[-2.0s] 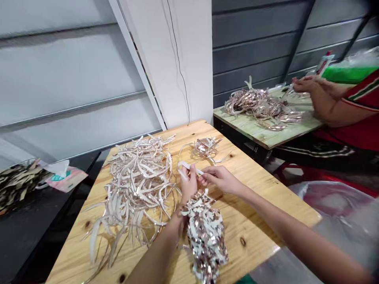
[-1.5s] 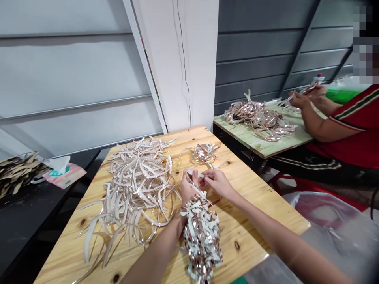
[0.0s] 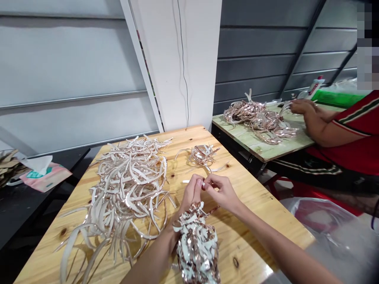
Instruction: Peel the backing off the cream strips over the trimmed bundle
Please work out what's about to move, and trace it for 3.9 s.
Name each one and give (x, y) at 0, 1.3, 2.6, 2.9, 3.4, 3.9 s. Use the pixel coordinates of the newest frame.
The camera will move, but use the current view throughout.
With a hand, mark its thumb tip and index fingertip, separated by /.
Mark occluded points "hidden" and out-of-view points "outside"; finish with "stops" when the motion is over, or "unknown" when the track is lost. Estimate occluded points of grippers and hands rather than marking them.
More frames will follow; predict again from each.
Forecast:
cream strip with rose-gold foil: (198, 182) (201, 181) (201, 181) (203, 182) (208, 182) (208, 177)
right hand: (205, 186)/(206, 190) (204, 180)/(206, 187) (209, 175)/(211, 185) (213, 171)/(217, 180) (223, 167)/(228, 175) (234, 165)/(238, 173)

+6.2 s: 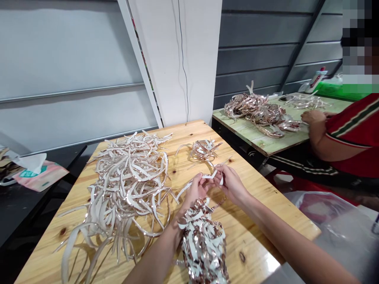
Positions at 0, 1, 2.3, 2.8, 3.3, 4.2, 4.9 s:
right hand: (216, 167)/(222, 175) (205, 232)/(199, 234) (204, 175)/(201, 181) (202, 182)/(197, 179) (202, 178)/(200, 182) (203, 180)/(199, 181) (202, 181)/(196, 177)

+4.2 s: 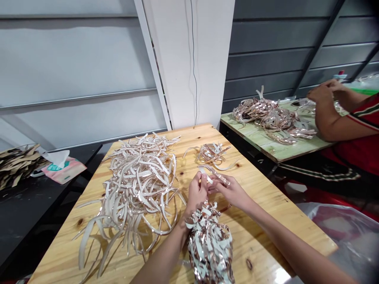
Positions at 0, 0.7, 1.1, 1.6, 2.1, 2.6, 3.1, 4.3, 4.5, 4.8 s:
cream strip with rose-gold foil: (210, 173) (206, 173) (208, 173) (213, 178) (209, 175) (207, 176) (206, 180) (206, 176) (201, 175) (201, 173)
right hand: (211, 182)/(206, 183) (210, 183)/(203, 179) (211, 181)/(205, 181) (214, 183)/(214, 186) (213, 182)/(212, 187) (215, 185)/(217, 188) (218, 179)/(219, 189) (227, 187)/(228, 192) (211, 228)/(195, 216) (212, 250)/(189, 214)

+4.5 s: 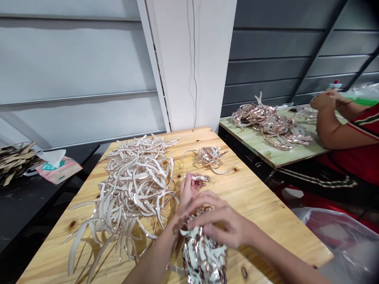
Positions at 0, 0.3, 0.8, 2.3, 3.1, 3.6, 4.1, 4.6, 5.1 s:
cream strip with rose-gold foil: (199, 178) (199, 177) (200, 176) (191, 179) (192, 179) (192, 179) (197, 185) (203, 198) (200, 186)
left hand: (191, 170)/(194, 177) (191, 168)/(191, 180) (193, 168)/(194, 180) (199, 176)/(209, 177) (199, 176)/(209, 178) (199, 176)/(209, 179) (199, 177)/(206, 175) (205, 183)/(209, 194) (199, 176)/(204, 189)
right hand: (207, 234)/(191, 221) (207, 258)/(185, 219) (224, 209)/(209, 216) (206, 189)/(199, 194) (206, 190)/(198, 193) (207, 193)/(200, 201) (207, 191)/(202, 196) (211, 185)/(210, 188) (210, 184)/(211, 190)

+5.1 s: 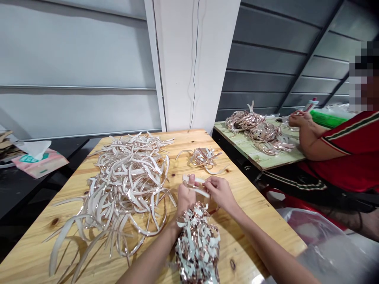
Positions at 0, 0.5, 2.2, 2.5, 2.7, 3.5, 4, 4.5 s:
cream strip with rose-gold foil: (194, 185) (196, 179) (211, 181) (207, 182) (207, 183) (208, 182) (212, 183) (215, 184)
left hand: (194, 175)/(198, 188) (206, 181)/(202, 191) (201, 176)/(203, 189) (210, 181)/(208, 191) (208, 178)/(207, 190) (208, 180)/(209, 193) (212, 178)/(206, 190) (213, 180)/(206, 191)
right hand: (204, 183)/(205, 188) (206, 184)/(207, 188) (215, 175)/(218, 182) (212, 178)/(214, 185) (218, 173)/(221, 181) (220, 170)/(226, 181) (227, 168)/(232, 176) (237, 166)/(243, 174)

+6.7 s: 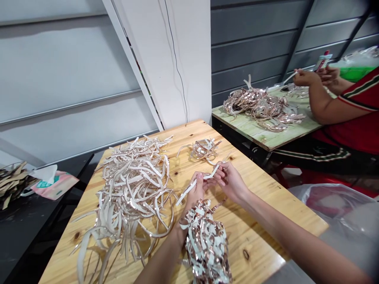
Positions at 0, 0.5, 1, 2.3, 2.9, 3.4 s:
cream strip with rose-gold foil: hidden hidden hidden (206, 147) (204, 172) (186, 174)
right hand: (217, 165)/(223, 171) (227, 160)/(233, 163) (242, 155)/(239, 150) (201, 136)/(212, 144) (202, 162)/(205, 166) (197, 174)/(196, 179)

